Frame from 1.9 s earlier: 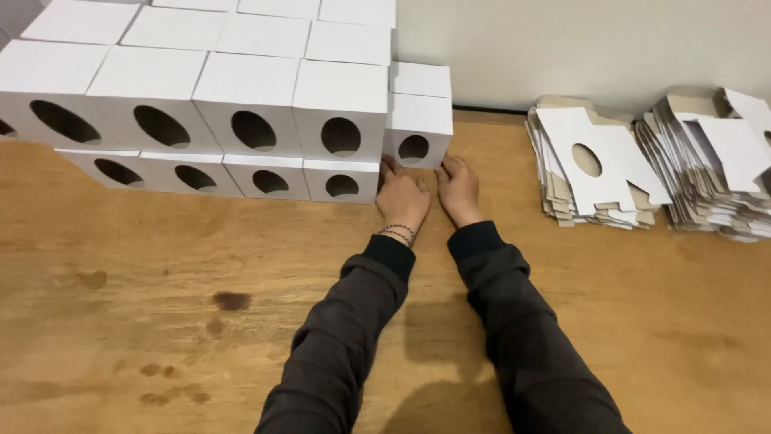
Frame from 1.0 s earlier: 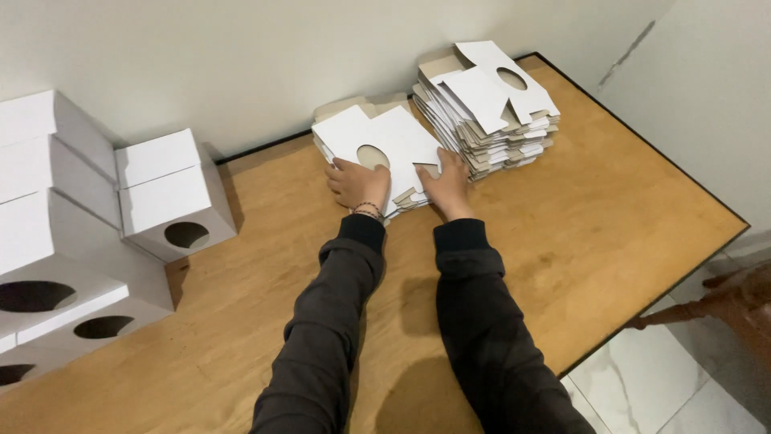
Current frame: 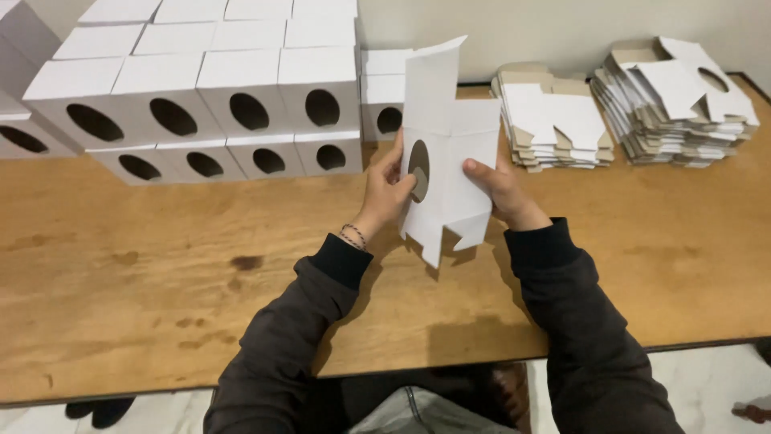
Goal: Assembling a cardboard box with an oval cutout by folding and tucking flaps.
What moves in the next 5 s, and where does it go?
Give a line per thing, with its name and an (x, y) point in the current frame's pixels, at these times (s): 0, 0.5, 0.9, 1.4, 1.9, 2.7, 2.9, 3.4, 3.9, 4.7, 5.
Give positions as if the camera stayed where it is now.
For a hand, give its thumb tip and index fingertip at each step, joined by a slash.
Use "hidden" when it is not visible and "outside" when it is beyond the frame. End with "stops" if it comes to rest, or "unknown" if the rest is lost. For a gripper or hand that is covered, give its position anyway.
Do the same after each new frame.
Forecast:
white cardboard box with oval cutout: (446, 169) (405, 215) (414, 197) (424, 182) (428, 168) (410, 180) (408, 181) (425, 176) (428, 188) (434, 157) (436, 181)
left hand: (413, 177)/(405, 127) (325, 170)/(392, 152) (357, 167)/(361, 194) (356, 174)/(365, 201) (355, 176)/(366, 200) (417, 216)/(349, 151) (408, 211)/(396, 182) (380, 166)/(380, 167) (360, 174)/(371, 198) (425, 232)/(343, 154) (429, 243)/(371, 160)
right hand: (454, 154)/(452, 126) (420, 189)/(452, 172) (480, 165)/(469, 192) (497, 161)/(475, 186) (500, 165)/(479, 188) (458, 208)/(445, 189) (450, 208)/(463, 160) (473, 156)/(468, 178) (496, 165)/(479, 193) (495, 184)/(474, 170) (442, 235)/(447, 170)

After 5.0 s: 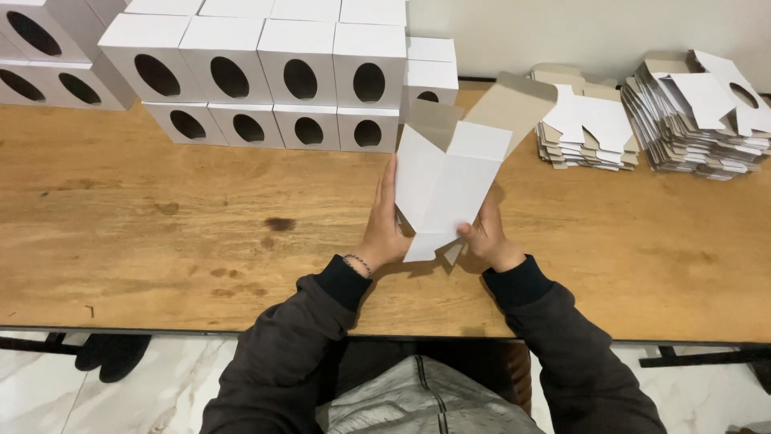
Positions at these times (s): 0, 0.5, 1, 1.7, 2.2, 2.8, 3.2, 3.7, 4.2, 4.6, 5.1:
white cardboard box with oval cutout: (448, 181) (431, 158) (450, 192) (434, 217) (435, 218) (432, 220) (431, 219) (425, 210) (422, 211) (433, 219) (424, 226)
left hand: (441, 236)/(390, 154) (419, 219)/(423, 166) (443, 258)/(442, 181) (408, 232)/(424, 227) (423, 224)/(420, 201) (420, 228)/(421, 228) (412, 214)/(408, 226) (441, 240)/(418, 231) (392, 208)/(415, 172) (425, 218)/(431, 198) (432, 219)/(444, 202)
right hand: (454, 228)/(461, 169) (450, 214)/(471, 175) (455, 221)/(449, 199) (470, 258)/(445, 232) (453, 215)/(452, 202) (429, 232)/(434, 230) (445, 223)/(461, 232) (449, 218)/(457, 228) (429, 278)/(428, 205) (468, 204)/(490, 167) (472, 195)/(472, 178)

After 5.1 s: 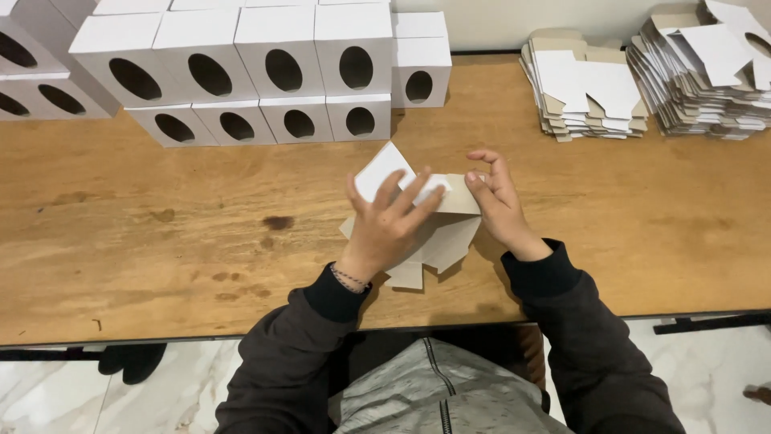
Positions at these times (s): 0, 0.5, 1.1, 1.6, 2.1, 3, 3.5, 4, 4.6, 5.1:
white cardboard box with oval cutout: (424, 215) (413, 207) (422, 210) (419, 204) (422, 195) (426, 204) (430, 205) (431, 207) (426, 193) (416, 194)
left hand: (432, 207)/(444, 189) (433, 207)/(439, 203) (428, 200)/(426, 208) (415, 205)/(413, 212) (395, 202)/(398, 215) (430, 212)/(436, 198) (411, 205)/(427, 190) (421, 199)/(418, 209) (403, 206)/(400, 210) (410, 205)/(425, 187)
right hand: (472, 179)/(471, 160) (449, 203)/(449, 203) (453, 197)/(463, 206) (453, 203)/(452, 195) (469, 208)/(478, 155) (468, 191)/(473, 173) (457, 204)/(448, 195) (452, 200)/(456, 211) (466, 177)/(470, 181) (449, 195)/(461, 191)

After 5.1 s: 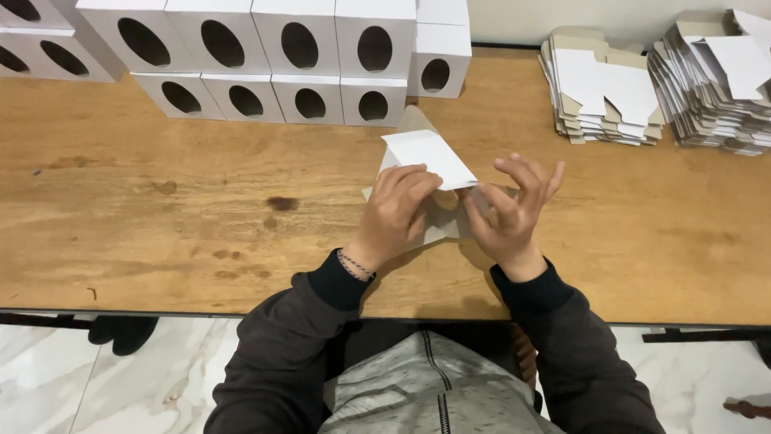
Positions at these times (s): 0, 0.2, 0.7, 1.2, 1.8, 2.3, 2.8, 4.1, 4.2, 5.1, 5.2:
white cardboard box with oval cutout: (431, 183) (442, 189) (453, 192) (438, 188) (434, 173) (438, 184) (414, 160) (442, 233) (446, 237) (437, 203) (430, 203)
left hand: (424, 195)/(442, 177) (428, 197)/(419, 175) (433, 198)/(443, 194) (417, 187)/(419, 198) (423, 198)/(422, 202) (406, 209)/(405, 147) (396, 195)/(393, 180) (404, 276)/(419, 186) (412, 274)/(415, 190) (419, 215)/(410, 193) (416, 211)/(399, 190)
right hand: (465, 187)/(478, 183) (458, 187)/(454, 175) (463, 196)/(451, 189) (471, 185)/(471, 183) (470, 186)/(469, 175) (454, 189)/(472, 164) (455, 208)/(500, 151) (480, 219)/(464, 183) (484, 237)/(456, 200) (474, 209)/(465, 218) (487, 208)/(460, 228)

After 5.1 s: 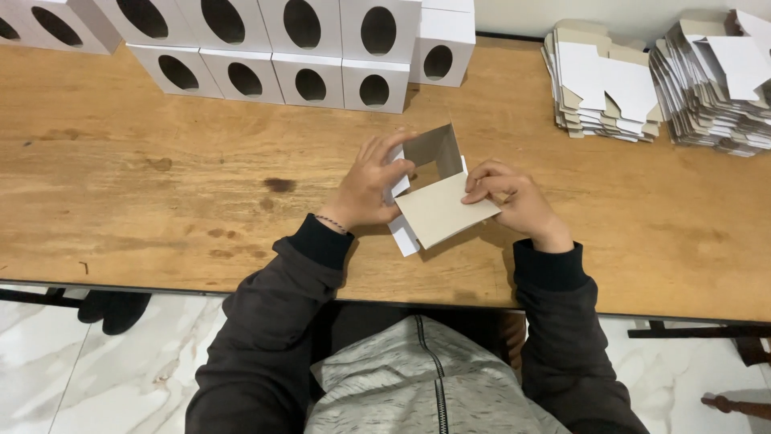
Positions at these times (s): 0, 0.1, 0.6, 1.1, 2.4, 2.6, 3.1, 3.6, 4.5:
white cardboard box with oval cutout: (436, 189) (429, 189) (434, 189) (438, 180) (416, 173) (423, 181) (428, 181) stops
left hand: (417, 201)/(410, 178) (414, 197)/(399, 175) (401, 239)/(393, 187) (415, 181)/(407, 186) (424, 180)/(421, 185) (417, 177)/(418, 179) (418, 200)/(430, 195) (406, 214)/(431, 209) (426, 209)/(418, 213)
right hand: (473, 197)/(464, 205) (486, 196)/(458, 215) (437, 196)/(448, 185) (438, 188)/(445, 185) (444, 185)/(446, 184) (463, 185)/(457, 170) (446, 231)/(451, 221) (441, 218)/(446, 215) (450, 210)/(457, 210)

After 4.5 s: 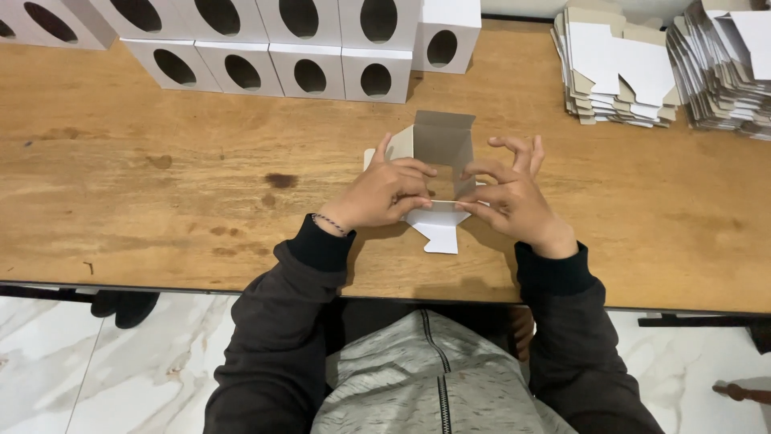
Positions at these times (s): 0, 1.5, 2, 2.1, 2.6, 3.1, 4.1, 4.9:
white cardboard box with oval cutout: (436, 178) (444, 214) (445, 222) (446, 222) (448, 224) (451, 224) (453, 222) (451, 212)
left hand: (432, 203)/(423, 208) (435, 191)/(443, 157) (431, 178)/(434, 165) (434, 179)/(436, 167) (436, 174)/(441, 175) (442, 171)/(439, 177) (432, 169)/(421, 177) (401, 132)/(407, 142)
right hand: (456, 204)/(464, 203) (461, 170)/(459, 154) (459, 177)/(460, 166) (460, 176)/(460, 167) (458, 174)/(460, 168) (451, 172)/(455, 175) (468, 169)/(483, 175) (477, 177)/(466, 152)

